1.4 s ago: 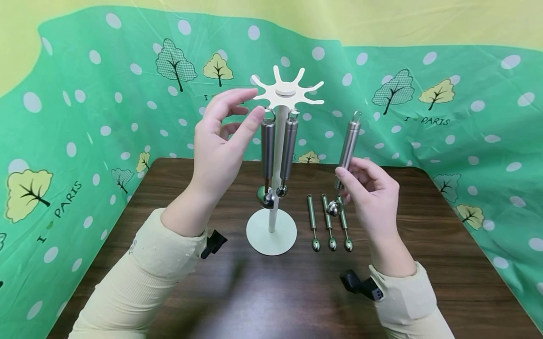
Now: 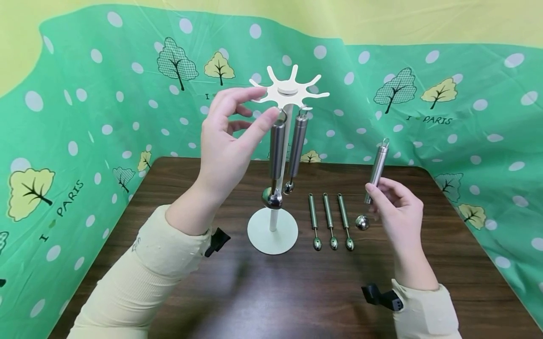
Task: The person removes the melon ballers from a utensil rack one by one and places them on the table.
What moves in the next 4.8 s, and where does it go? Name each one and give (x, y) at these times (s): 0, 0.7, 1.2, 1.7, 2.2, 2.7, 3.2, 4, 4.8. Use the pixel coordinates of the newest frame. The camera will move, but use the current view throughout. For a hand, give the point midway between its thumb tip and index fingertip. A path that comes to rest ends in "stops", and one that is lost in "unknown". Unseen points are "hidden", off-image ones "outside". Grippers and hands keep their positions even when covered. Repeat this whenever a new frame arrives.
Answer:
steel melon baller with medium round scoop: (375, 182) (378, 191) (372, 200) (368, 211) (364, 218) (362, 219) (359, 219) (358, 220) (360, 227)
left hand: (279, 102) (269, 93) (267, 90) (264, 89) (264, 90) (264, 91) (264, 92) stops
right hand: (380, 184) (383, 194) (380, 201) (376, 207) (372, 215) (370, 216) (367, 217) (367, 217) (365, 200)

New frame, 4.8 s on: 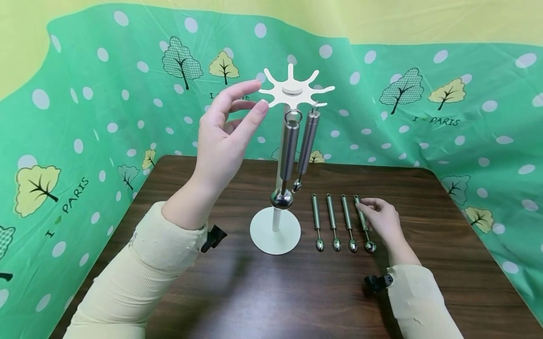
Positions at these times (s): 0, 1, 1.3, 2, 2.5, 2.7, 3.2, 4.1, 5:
steel melon baller with small scoop: (306, 148) (306, 148) (306, 148) (306, 148) (306, 148) (306, 148) (314, 142) (320, 147) (348, 152)
left hand: (270, 94) (276, 102) (278, 102) (267, 86) (265, 76) (267, 76) (268, 79) stops
right hand: (369, 201) (350, 189) (345, 186) (335, 177) (327, 171) (323, 169) (318, 168) (321, 170) (348, 173)

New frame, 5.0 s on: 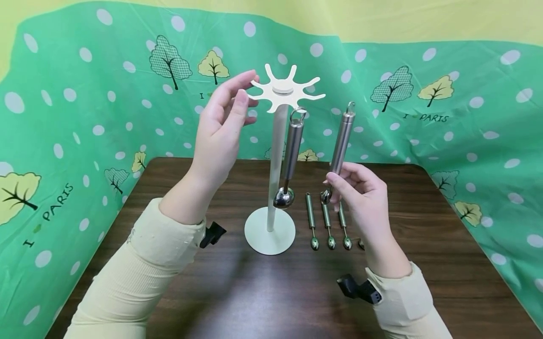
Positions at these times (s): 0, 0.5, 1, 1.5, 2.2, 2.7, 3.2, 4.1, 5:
steel melon baller with small scoop: (339, 153) (358, 162) (371, 173) (379, 183) (384, 198) (384, 204) (381, 213) (374, 219) (372, 221)
right hand: (340, 172) (359, 178) (373, 185) (383, 193) (389, 207) (392, 211) (389, 217) (383, 225) (384, 225)

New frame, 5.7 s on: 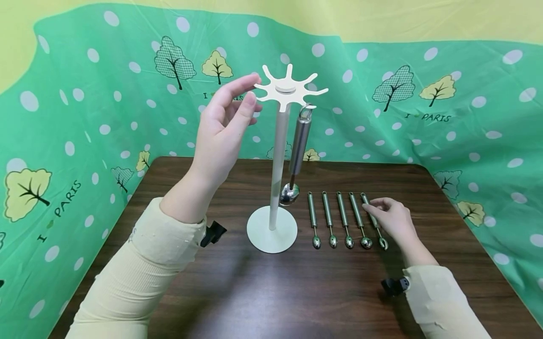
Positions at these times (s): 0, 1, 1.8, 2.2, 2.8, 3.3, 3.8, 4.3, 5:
steel melon baller with large scoop: (299, 155) (299, 155) (299, 155) (307, 152) (311, 158) (329, 148) (355, 152) (372, 164) (387, 177)
left hand: (263, 86) (267, 91) (273, 92) (273, 94) (269, 91) stops
right hand: (377, 203) (349, 184) (320, 166) (312, 168) (309, 177) (326, 173) (353, 174) (375, 181) (394, 188)

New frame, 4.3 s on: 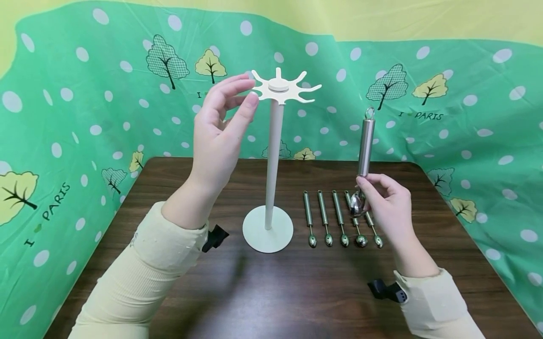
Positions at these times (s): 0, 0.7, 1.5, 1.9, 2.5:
steel melon baller with large scoop: (364, 163) (380, 176) (394, 192) (393, 204) (389, 219)
right hand: (369, 180) (388, 186) (404, 200) (405, 211) (401, 224)

